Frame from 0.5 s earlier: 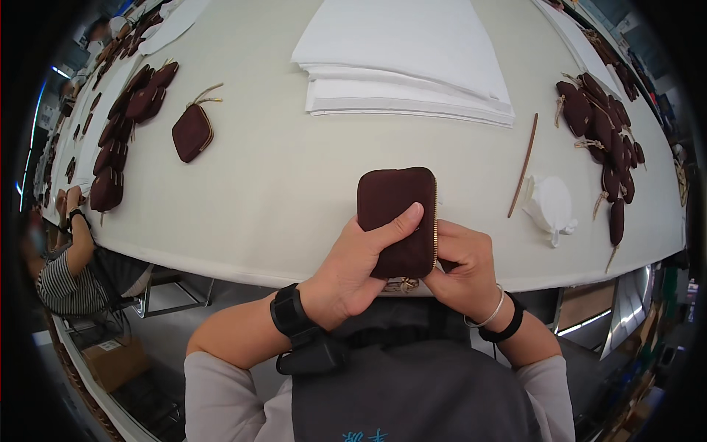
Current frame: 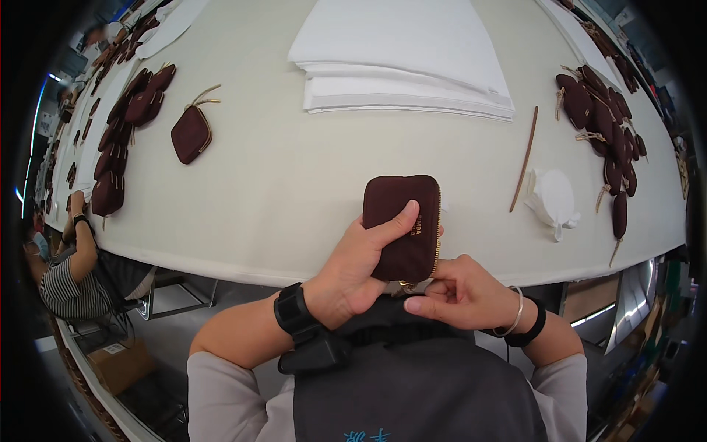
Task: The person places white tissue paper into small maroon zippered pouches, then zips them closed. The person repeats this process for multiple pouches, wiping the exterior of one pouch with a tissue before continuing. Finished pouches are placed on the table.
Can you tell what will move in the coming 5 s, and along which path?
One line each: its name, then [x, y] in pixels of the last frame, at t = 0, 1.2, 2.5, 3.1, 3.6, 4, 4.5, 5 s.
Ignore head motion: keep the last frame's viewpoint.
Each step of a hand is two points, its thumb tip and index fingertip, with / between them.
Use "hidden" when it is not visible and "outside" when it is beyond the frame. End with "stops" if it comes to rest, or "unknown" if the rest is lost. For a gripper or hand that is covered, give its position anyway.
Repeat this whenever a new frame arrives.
maroon zippered pouch: [402, 228] [415, 204] [406, 263] [420, 278] [432, 252] [428, 230] [432, 211] [440, 239]
left hand: [411, 198]/[426, 208] [374, 163]/[393, 158] [397, 225]/[399, 216] [420, 258]/[421, 247] [429, 203]/[430, 205] [417, 185]/[421, 169] [431, 242]/[415, 169] [447, 271]/[434, 193]
right hand: [409, 303]/[398, 293] [461, 184]/[469, 234] [425, 275]/[463, 284] [423, 293]/[423, 269] [438, 237]/[422, 237] [439, 216]/[424, 211] [430, 245]/[435, 197] [432, 260]/[437, 225]

